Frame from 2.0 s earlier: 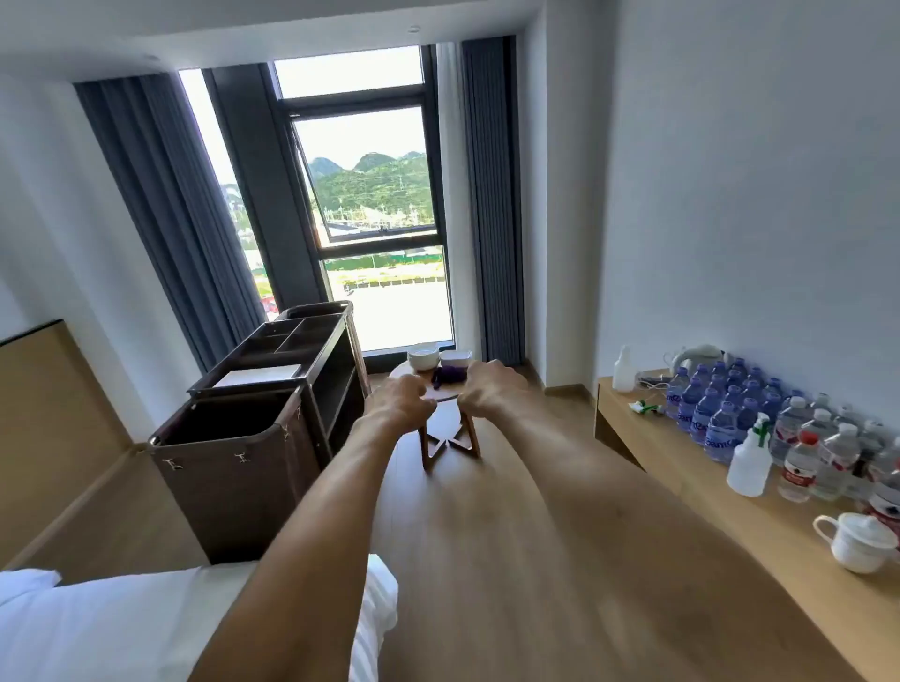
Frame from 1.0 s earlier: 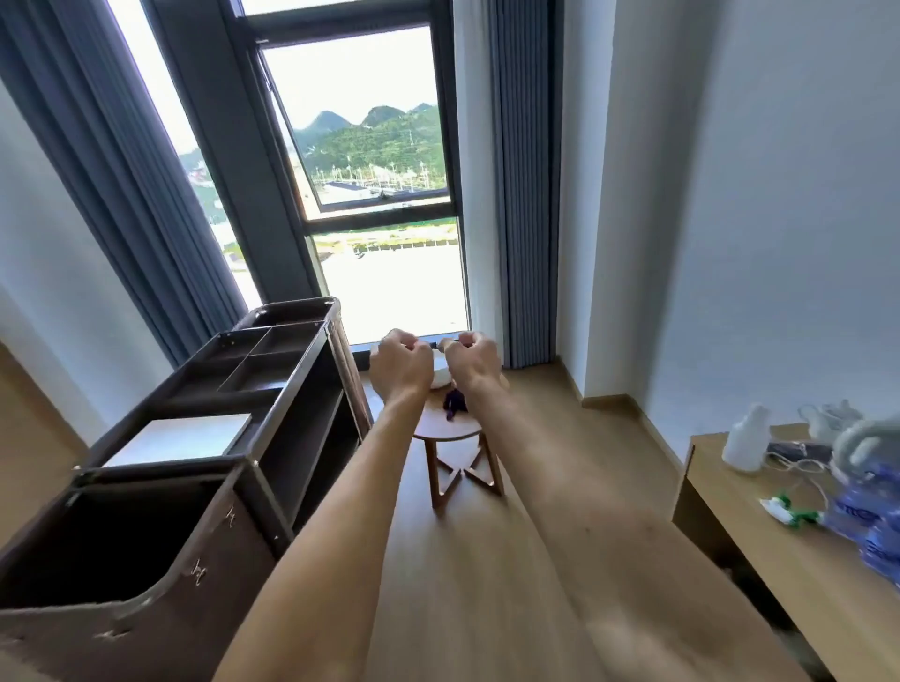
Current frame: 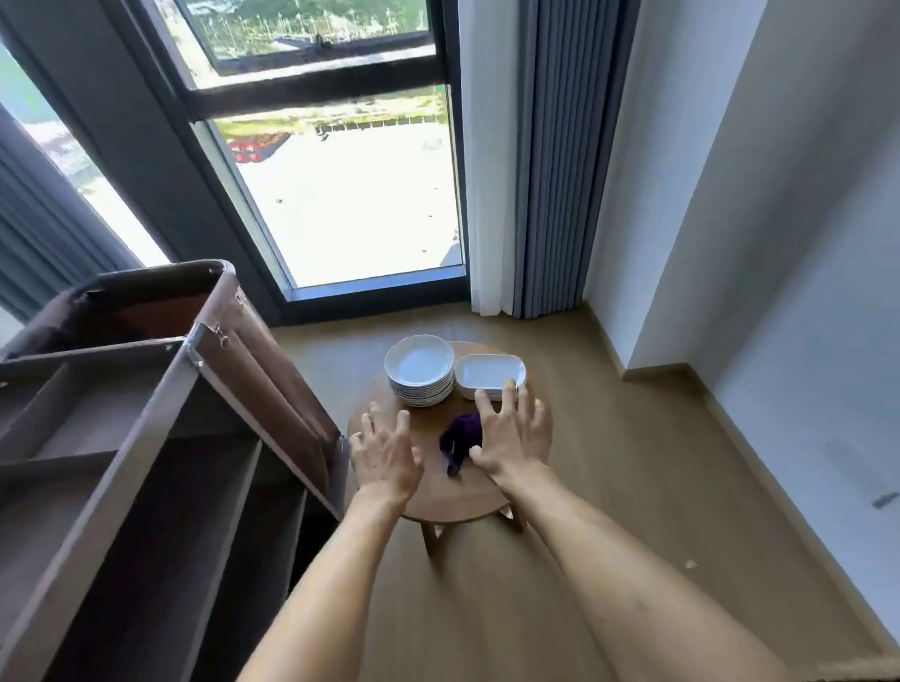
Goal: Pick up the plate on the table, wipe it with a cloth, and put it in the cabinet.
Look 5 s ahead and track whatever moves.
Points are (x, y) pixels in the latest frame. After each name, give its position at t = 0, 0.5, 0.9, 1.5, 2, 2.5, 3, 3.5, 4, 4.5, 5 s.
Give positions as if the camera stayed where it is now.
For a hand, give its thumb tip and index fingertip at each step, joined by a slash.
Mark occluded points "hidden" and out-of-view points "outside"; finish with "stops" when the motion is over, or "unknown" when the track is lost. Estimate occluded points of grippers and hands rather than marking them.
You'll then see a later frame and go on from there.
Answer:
round white plate: (419, 360) (419, 360) (419, 360) (419, 360) (419, 364) (414, 368) (406, 375) (396, 425) (415, 448) (421, 454) (418, 441)
purple cloth: (461, 439) (461, 439) (461, 439) (461, 439) (461, 439) (461, 439) (461, 439) (472, 437) (445, 421) (427, 447) (440, 474)
left hand: (413, 446)/(400, 416) (423, 398)/(410, 380) (419, 382)/(409, 368) (393, 371)/(381, 361) (393, 377)/(391, 376) (391, 382)/(390, 377) (387, 389)/(389, 383) (387, 450)/(381, 437) (395, 461)/(392, 450) (399, 458)/(392, 442) (389, 454)/(406, 444)
right hand: (475, 445)/(484, 393) (466, 411)/(472, 386) (454, 415)/(462, 413) (448, 403)/(457, 405) (452, 404)/(456, 397) (451, 404)/(455, 398) (452, 405)/(458, 402) (444, 414)/(464, 406) (450, 403)/(455, 398) (414, 430)/(418, 420) (416, 464)/(426, 452)

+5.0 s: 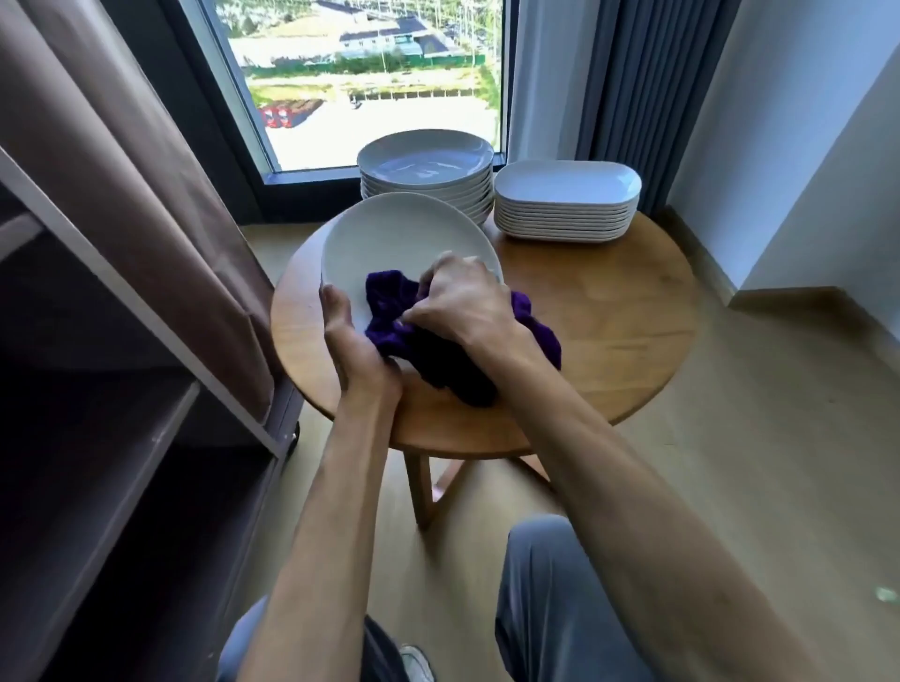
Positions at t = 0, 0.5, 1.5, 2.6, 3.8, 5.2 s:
round white plate: (408, 270) (453, 285) (412, 271) (384, 264) (401, 277) (381, 259)
purple cloth: (453, 337) (409, 273) (380, 283) (406, 328) (468, 297) (482, 288)
left hand: (335, 279)/(381, 274) (369, 279)/(385, 260) (324, 273)/(357, 252) (312, 268)/(329, 260) (341, 262)/(329, 238) (338, 302)/(359, 286)
right hand: (399, 316)/(424, 299) (381, 242)/(392, 244) (353, 269)/(369, 281) (378, 307)/(393, 300) (452, 275)/(458, 261) (431, 232)/(412, 184)

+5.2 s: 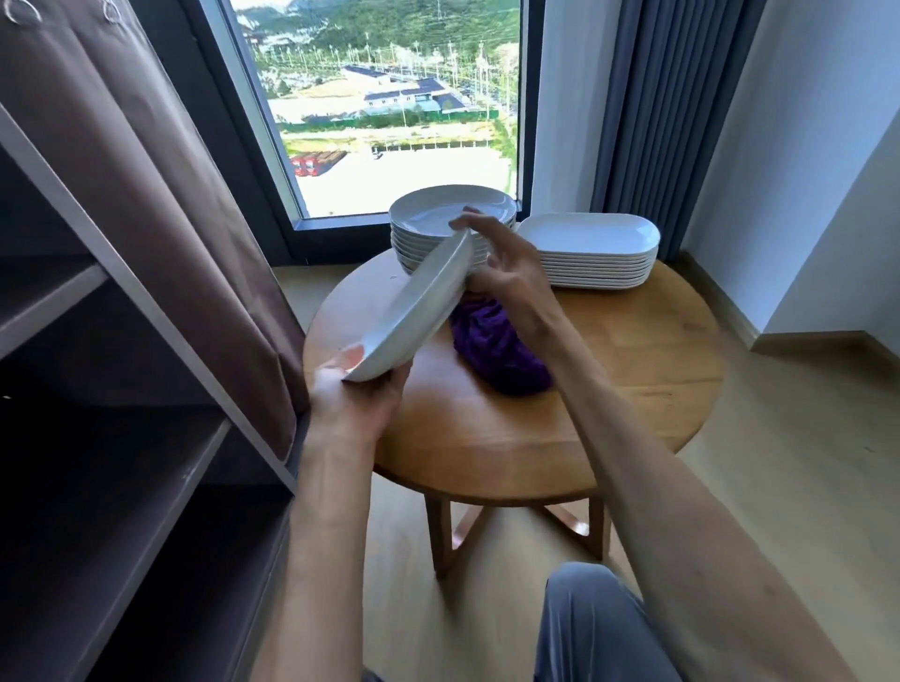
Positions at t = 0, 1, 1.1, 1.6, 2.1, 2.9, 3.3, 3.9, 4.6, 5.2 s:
round white plate: (412, 307) (413, 327) (394, 321) (401, 344) (429, 325) (441, 328) (430, 312) (376, 296) (433, 332) (421, 320)
purple cloth: (499, 345) (499, 345) (499, 345) (519, 310) (463, 253) (465, 256) (517, 277) (472, 333) (442, 279) (495, 282)
left hand: (371, 347)/(390, 331) (374, 337)/(382, 296) (357, 332)/(375, 293) (388, 351)/(388, 306) (423, 316)/(432, 290) (441, 336)/(433, 288) (432, 344)/(422, 278) (362, 288)/(375, 279) (392, 296)/(428, 263) (374, 318)/(403, 279)
right hand: (463, 283)/(446, 239) (501, 205)/(485, 233) (518, 248)/(511, 268) (518, 277)/(528, 281) (429, 207)/(440, 204) (401, 203)/(399, 198) (488, 222)/(482, 248) (466, 281)/(469, 302) (366, 220)/(385, 216) (459, 221)/(460, 241)

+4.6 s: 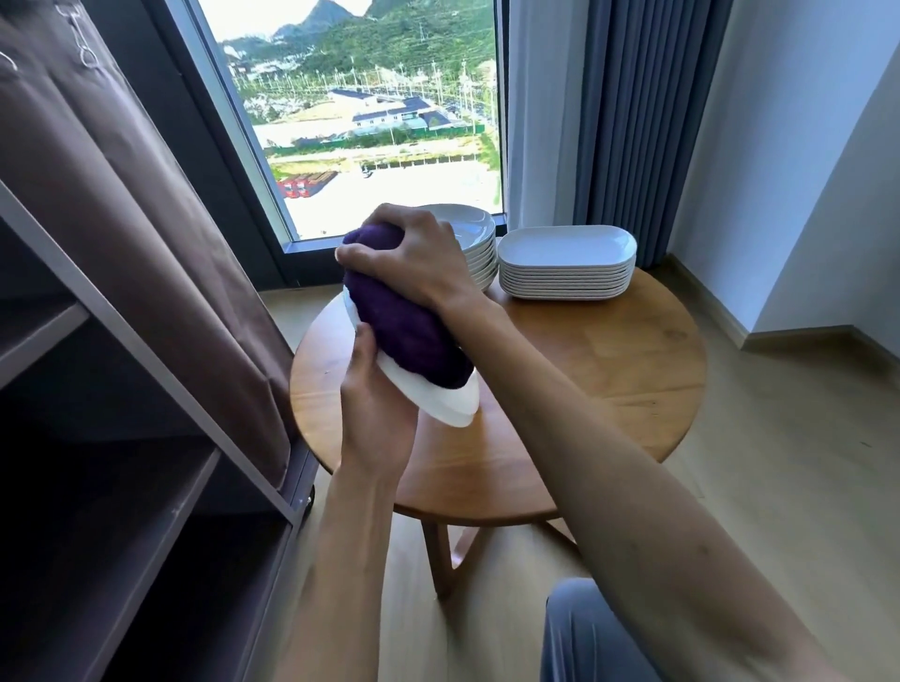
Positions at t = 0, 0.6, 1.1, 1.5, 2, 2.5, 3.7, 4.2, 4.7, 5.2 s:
round white plate: (411, 354) (399, 344) (351, 336) (373, 335) (403, 333) (391, 310) (423, 304) (398, 298) (417, 296) (429, 299)
purple cloth: (402, 309) (457, 310) (418, 378) (387, 366) (431, 286) (490, 341) (477, 336) (459, 323) (458, 335) (465, 344)
left hand: (368, 321)/(401, 288) (351, 344)/(380, 303) (301, 332)/(348, 305) (306, 332)/(371, 291) (414, 343)/(395, 292) (417, 344)/(408, 312) (440, 335)/(386, 319) (362, 353)/(363, 315) (364, 336)/(359, 297) (384, 333)/(388, 298)
right hand: (339, 249)/(359, 243) (433, 244)/(436, 262) (434, 324)/(420, 308) (325, 293)/(326, 271) (421, 207)/(415, 218) (499, 232)/(514, 223) (479, 328)/(478, 306) (458, 305)/(461, 299) (454, 321)/(452, 314) (460, 329)/(456, 320)

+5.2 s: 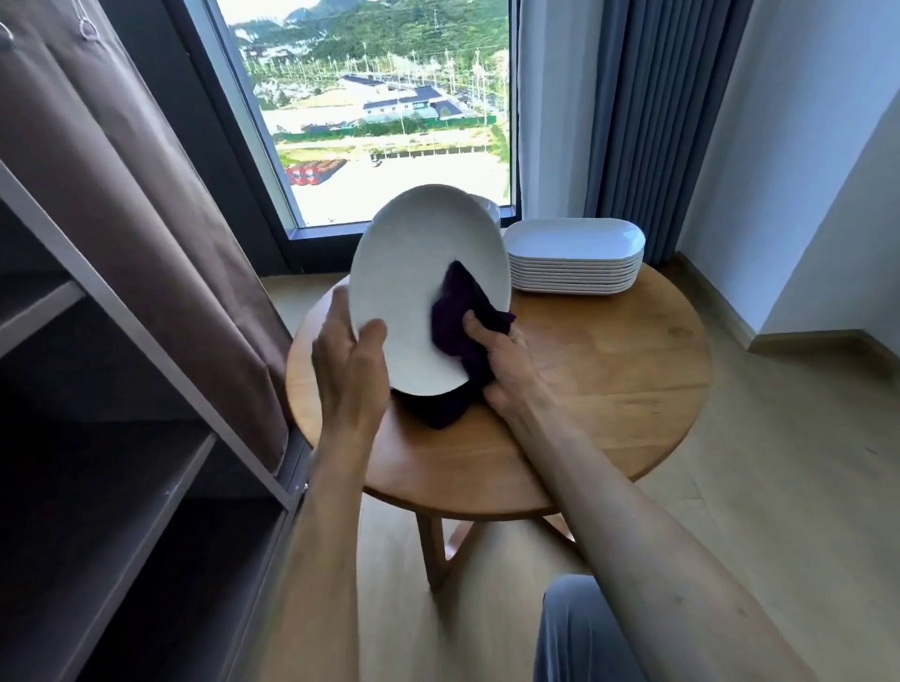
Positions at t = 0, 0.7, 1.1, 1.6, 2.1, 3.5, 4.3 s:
round white plate: (429, 288) (445, 277) (415, 253) (439, 265) (447, 268) (394, 273) (425, 336)
purple cloth: (464, 335) (475, 326) (453, 309) (465, 326) (466, 328) (451, 285) (413, 277)
left hand: (381, 321)/(385, 285) (433, 343)/(396, 309) (415, 311)/(367, 287) (421, 341)/(384, 309) (406, 340)/(386, 294) (374, 331)/(360, 283) (382, 364)/(394, 329)
right hand: (459, 320)/(457, 311) (466, 315)/(465, 307) (450, 300)/(449, 293) (454, 313)/(452, 308) (459, 313)/(457, 300) (450, 255)/(456, 253) (361, 293)/(413, 215)

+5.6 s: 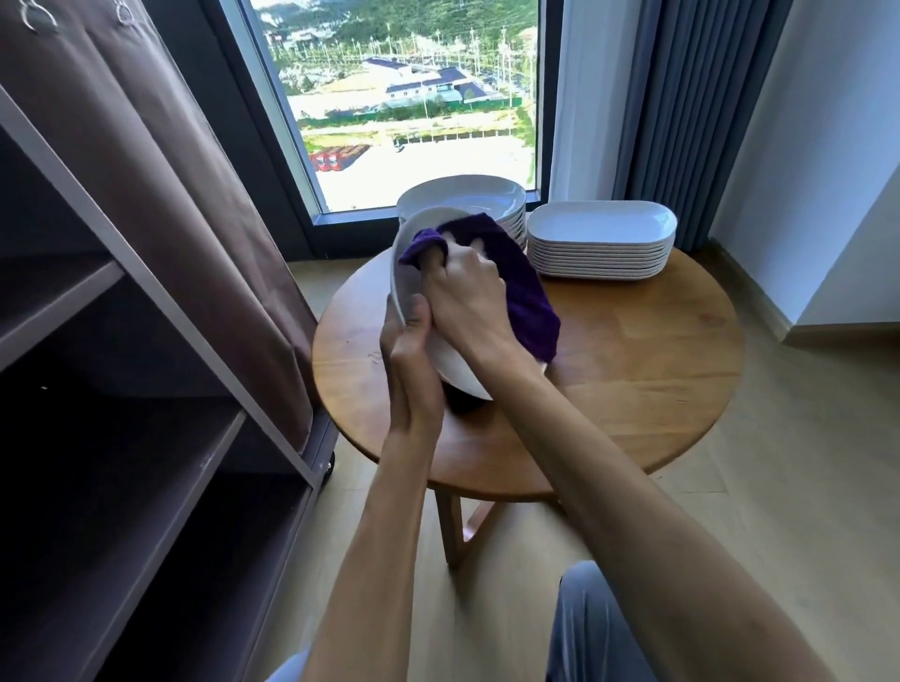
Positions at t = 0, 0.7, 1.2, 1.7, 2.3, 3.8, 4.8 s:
round white plate: (457, 304) (357, 282) (249, 303) outside hidden hidden hidden
purple cloth: (499, 284) (487, 338) stops
left hand: (415, 292)/(428, 277) (302, 286)/(308, 281) (146, 328)/(166, 309) unknown
right hand: (436, 241)/(434, 258) (508, 332)/(511, 335) (364, 276)/(352, 252) outside outside (516, 323)/(529, 308) (516, 319)/(531, 312)

